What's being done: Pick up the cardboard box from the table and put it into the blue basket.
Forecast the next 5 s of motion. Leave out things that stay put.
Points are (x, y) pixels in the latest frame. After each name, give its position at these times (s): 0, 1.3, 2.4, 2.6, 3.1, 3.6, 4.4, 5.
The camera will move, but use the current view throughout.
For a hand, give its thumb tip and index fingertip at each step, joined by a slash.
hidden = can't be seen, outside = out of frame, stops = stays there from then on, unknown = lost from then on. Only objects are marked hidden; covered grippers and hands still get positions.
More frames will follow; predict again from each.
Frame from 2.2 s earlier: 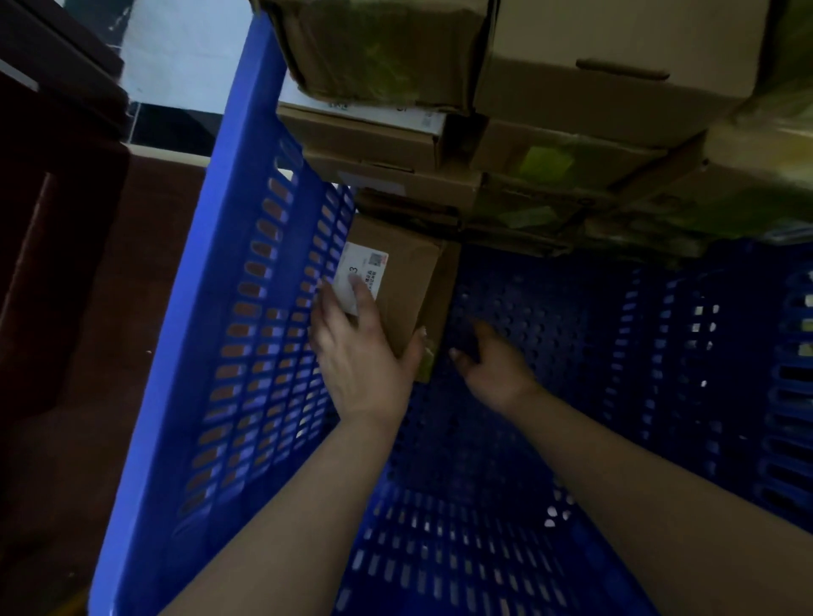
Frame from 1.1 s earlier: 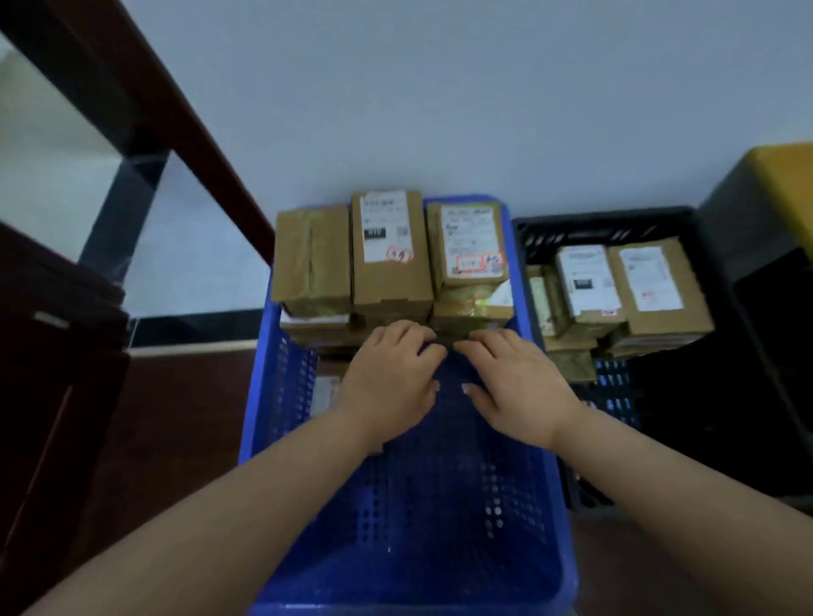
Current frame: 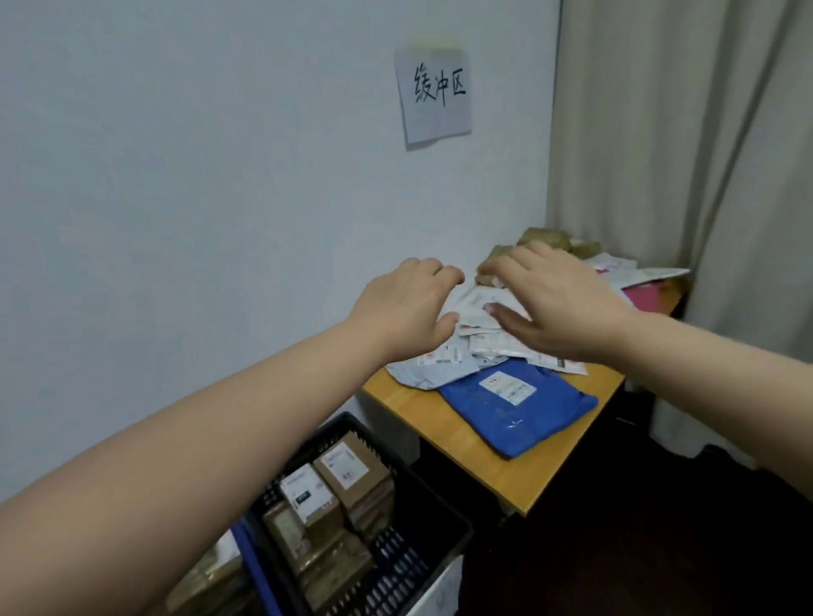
narrow cardboard box with barcode label and red sticker: (495, 259) (495, 259) (495, 259) (495, 259) (496, 272) (503, 249) (576, 226) (576, 288)
left hand: (459, 306)/(461, 267) (651, 279)/(643, 255) (557, 249)/(539, 239) (537, 253)/(520, 243) (512, 268)/(496, 263) (519, 263)/(500, 260) (591, 217)/(567, 221) (590, 278)/(568, 280)
right hand: (483, 307)/(485, 278) (680, 261)/(675, 252) (564, 246)/(553, 240) (535, 247)/(527, 242) (507, 268)/(495, 256) (519, 249)/(514, 241) (589, 217)/(573, 216) (581, 276)/(563, 275)

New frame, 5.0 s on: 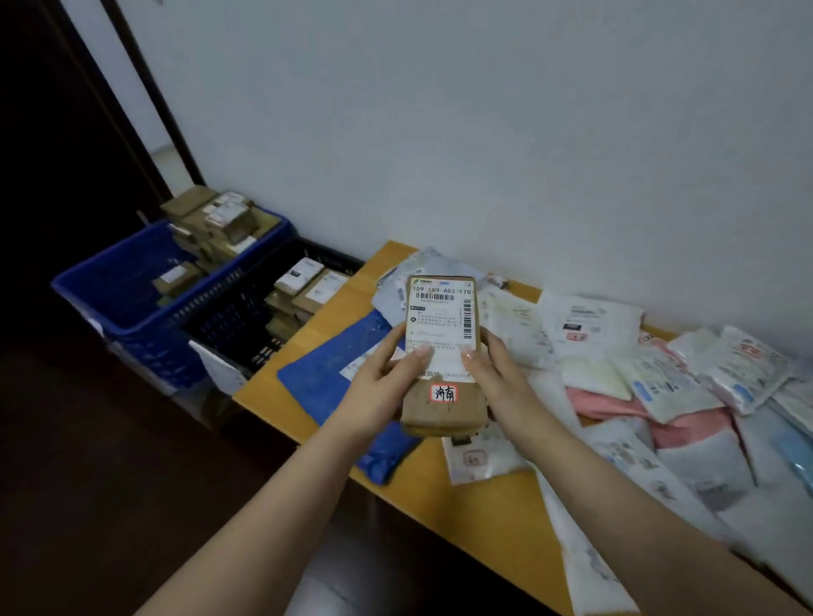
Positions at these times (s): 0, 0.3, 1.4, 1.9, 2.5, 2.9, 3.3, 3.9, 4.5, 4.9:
narrow cardboard box with barcode label and red sticker: (443, 352) (269, 330) (175, 266) (106, 258) (116, 244) (137, 252) (161, 260) (148, 245) (131, 239) (131, 239)
left hand: (428, 350)/(423, 320) (243, 327)/(241, 300) (156, 252)/(163, 254) (89, 245)/(100, 251) (106, 239)/(109, 245) (126, 251)/(137, 252) (146, 262)/(155, 261) (135, 258)/(143, 254) (127, 242)/(145, 231) (119, 218)/(144, 203)
right hand: (461, 347)/(464, 322) (274, 325)/(288, 306) (175, 252)/(193, 256) (106, 249)/(128, 255) (116, 233)/(135, 247) (131, 251)/(147, 259) (149, 271)/(167, 272) (148, 267)/(166, 258) (136, 247)/(147, 231) (128, 231)/(147, 211)

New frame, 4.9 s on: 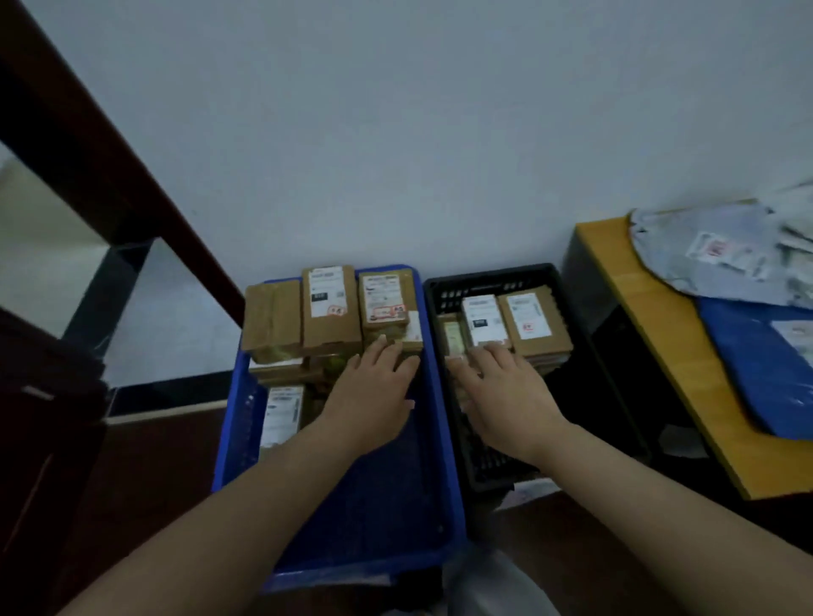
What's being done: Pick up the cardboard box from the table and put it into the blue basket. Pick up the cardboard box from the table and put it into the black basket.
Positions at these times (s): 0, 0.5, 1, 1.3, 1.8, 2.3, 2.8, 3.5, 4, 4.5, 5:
left hand: (414, 394)/(416, 345) (693, 422)/(728, 340) unknown
right hand: (463, 404)/(451, 354) (750, 471)/(788, 388) unknown

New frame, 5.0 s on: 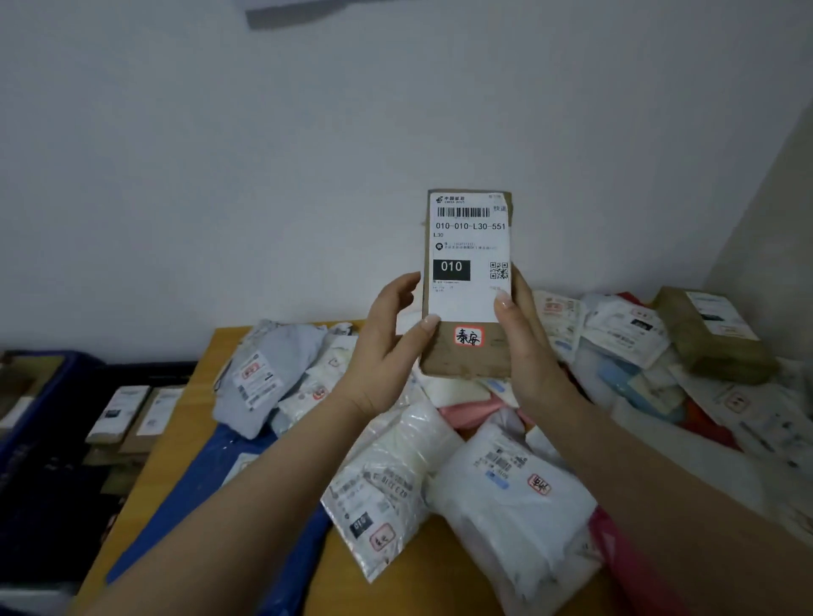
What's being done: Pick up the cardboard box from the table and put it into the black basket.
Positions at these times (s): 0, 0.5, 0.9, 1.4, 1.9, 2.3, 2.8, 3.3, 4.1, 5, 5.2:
tall taped cardboard box with 010 label: (467, 282) (342, 355) (225, 427) outside outside outside outside (27, 416) (76, 401) (75, 410) (57, 407)
left hand: (432, 313)/(420, 277) (322, 381)/(307, 351) (181, 452)/(175, 430) outside outside outside outside (30, 435)/(9, 407) (91, 417)/(85, 391) (97, 431)/(94, 402) (70, 437)/(82, 415)
right hand: (497, 295)/(497, 258) (359, 356)/(349, 331) (224, 415)/(222, 402) outside/(1, 535) outside outside/(29, 450) (37, 435)/(70, 424) (101, 463)/(109, 423) (117, 457)/(124, 420) (115, 450)/(126, 410) (88, 455)/(110, 419)

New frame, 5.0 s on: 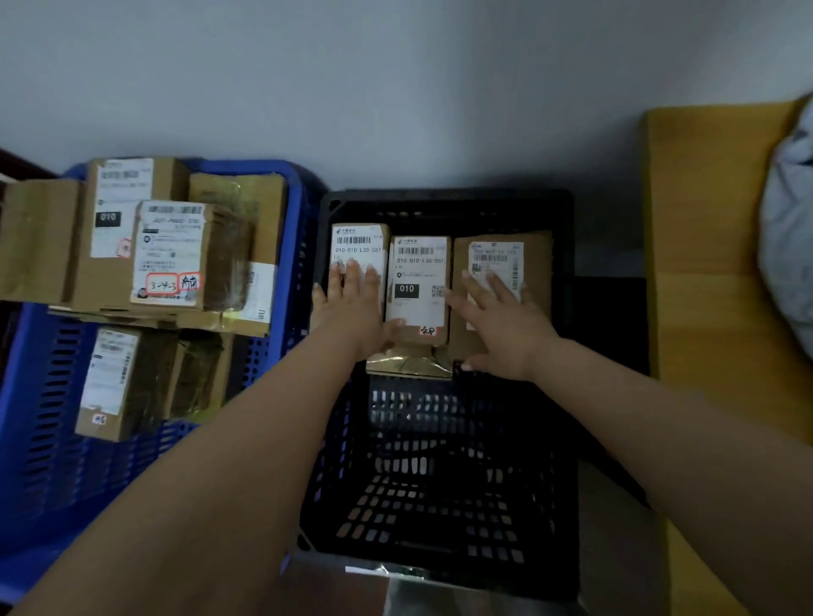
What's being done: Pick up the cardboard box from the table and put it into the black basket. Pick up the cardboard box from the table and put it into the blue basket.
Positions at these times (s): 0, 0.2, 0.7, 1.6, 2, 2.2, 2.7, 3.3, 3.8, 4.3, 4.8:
left hand: (405, 318)/(369, 259) (408, 351)/(394, 300) (457, 512)/(467, 371) unknown
right hand: (462, 359)/(445, 283) (467, 393)/(468, 318) outside/(712, 482) unknown

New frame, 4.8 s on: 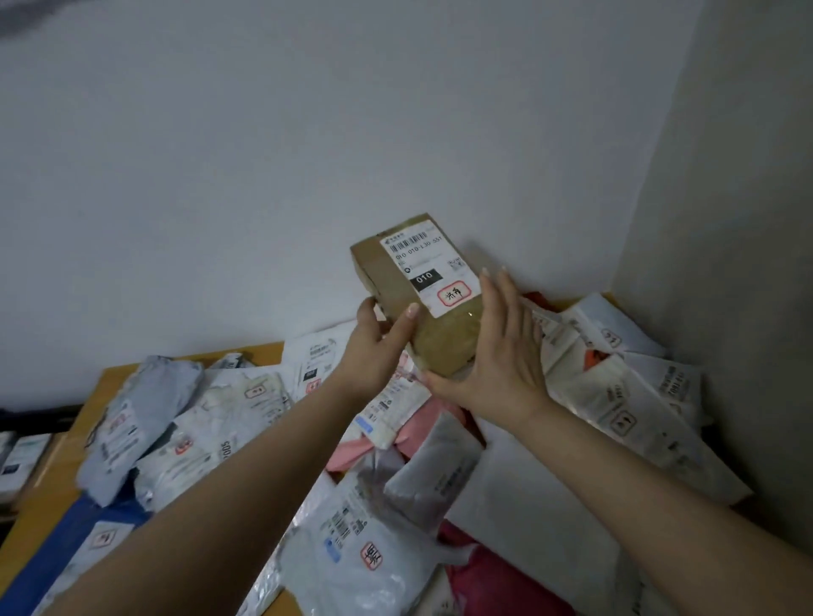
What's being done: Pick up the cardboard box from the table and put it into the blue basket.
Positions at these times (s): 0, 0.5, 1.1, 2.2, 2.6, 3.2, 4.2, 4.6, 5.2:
wide cardboard box with 010 label and red-circled writing: (422, 292) (141, 399) outside outside outside outside outside outside outside
left hand: (415, 307)/(390, 294) (57, 466)/(46, 405) outside outside outside outside outside outside outside
right hand: (416, 374)/(483, 276) (153, 439)/(193, 368) outside outside outside outside outside outside outside

